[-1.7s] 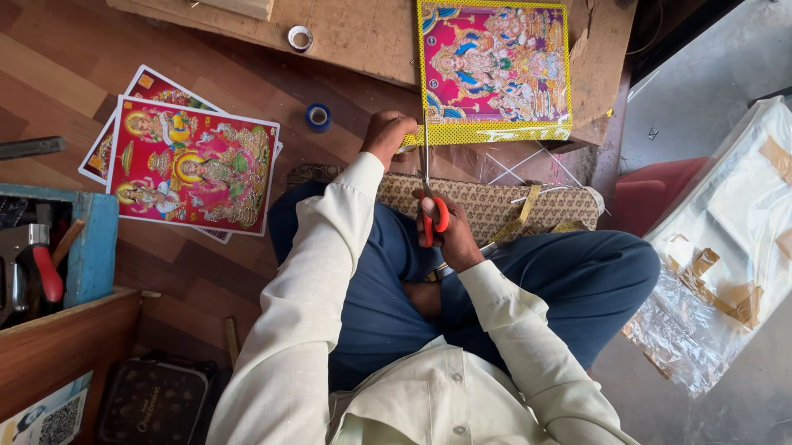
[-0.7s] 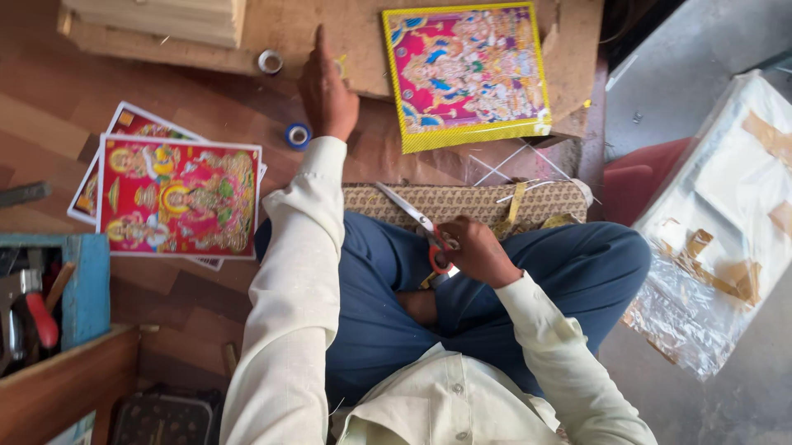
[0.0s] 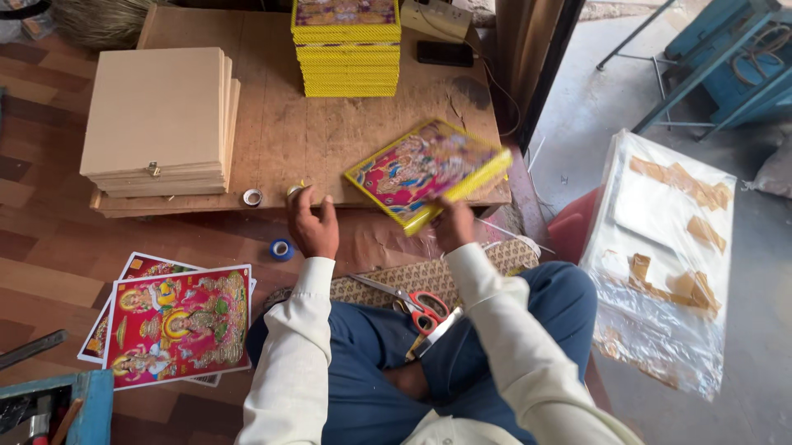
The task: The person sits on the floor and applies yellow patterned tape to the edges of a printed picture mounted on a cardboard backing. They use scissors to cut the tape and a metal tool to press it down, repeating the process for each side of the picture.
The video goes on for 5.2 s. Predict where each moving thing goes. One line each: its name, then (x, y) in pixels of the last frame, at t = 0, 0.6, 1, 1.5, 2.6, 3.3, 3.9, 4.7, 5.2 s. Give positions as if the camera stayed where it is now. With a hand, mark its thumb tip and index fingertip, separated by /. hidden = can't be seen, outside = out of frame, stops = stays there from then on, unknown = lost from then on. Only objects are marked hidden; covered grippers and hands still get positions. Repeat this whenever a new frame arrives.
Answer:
mounted deity picture with yellow border: (427, 173) (390, 222) (409, 226) (404, 232) (393, 231) (389, 231) (401, 235) (399, 235) (400, 228)
left hand: (328, 198)/(312, 187) (349, 224)/(334, 210) (342, 218)/(343, 217) (335, 219)/(335, 225) (340, 206)/(338, 220) (334, 202)/(326, 220) (378, 232)/(389, 221) (341, 229)/(335, 220) (339, 223)/(325, 210)
right hand: (433, 187)/(430, 185) (440, 212)/(429, 200) (468, 220)/(470, 187) (475, 208)/(475, 219) (395, 216)/(405, 209) (393, 212)/(401, 210) (396, 202)/(400, 206) (463, 218)/(463, 209) (449, 216)/(472, 196)

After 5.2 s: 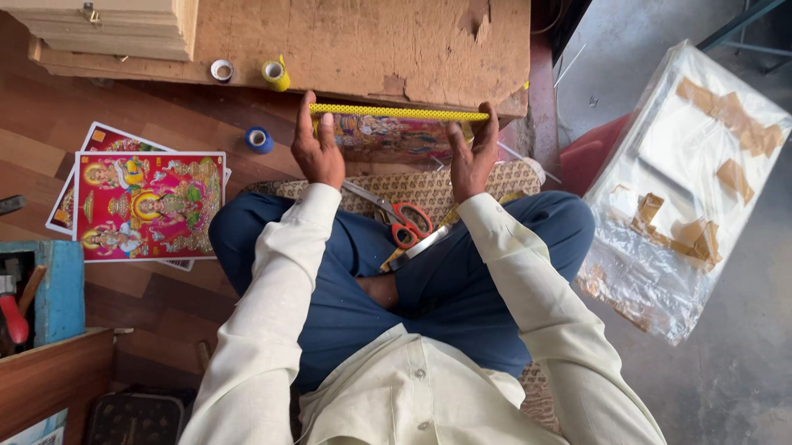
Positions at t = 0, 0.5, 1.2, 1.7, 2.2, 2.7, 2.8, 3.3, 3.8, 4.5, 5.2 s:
mounted deity picture with yellow border: (396, 130) (409, 108) (398, 155) (394, 159) (418, 168) (387, 135) (390, 110) (378, 112) outside outside outside
left hand: (327, 115)/(311, 96) (315, 31)/(309, 21) (275, 57)/(287, 72) (268, 79)/(284, 82) (294, 95)/(305, 106) (253, 93)/(269, 99) (252, 95)/(266, 95) (259, 108)/(266, 112) (304, 98)/(322, 72) outside outside
right hand: (454, 123)/(484, 102) (523, 59)/(510, 57) (495, 120)/(483, 114) (472, 147)/(469, 143) (493, 147)/(487, 155) (505, 155)/(483, 149) (495, 162)/(469, 154) (520, 114)/(524, 84) (482, 111)/(472, 78) outside outside

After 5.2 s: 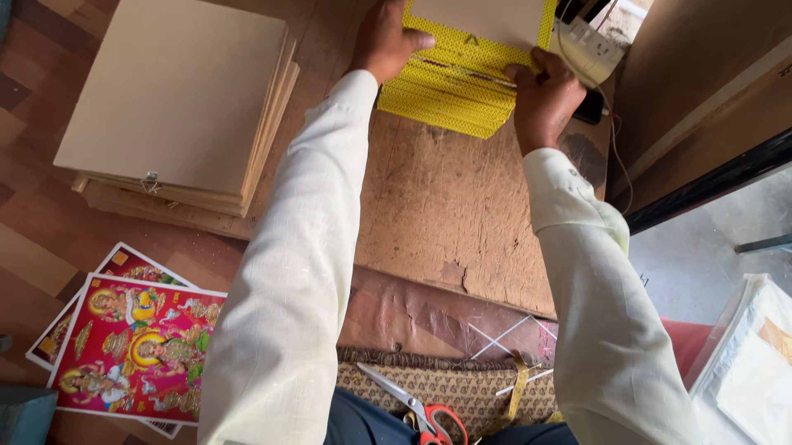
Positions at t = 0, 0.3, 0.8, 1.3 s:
left hand: (441, 32)/outside (415, 81)/(384, 18) (269, 167)/(225, 132) (209, 170)/(205, 140)
right hand: (515, 71)/(537, 52) (497, 148)/(537, 111) (454, 348)/(461, 329) (451, 322)/(461, 303)

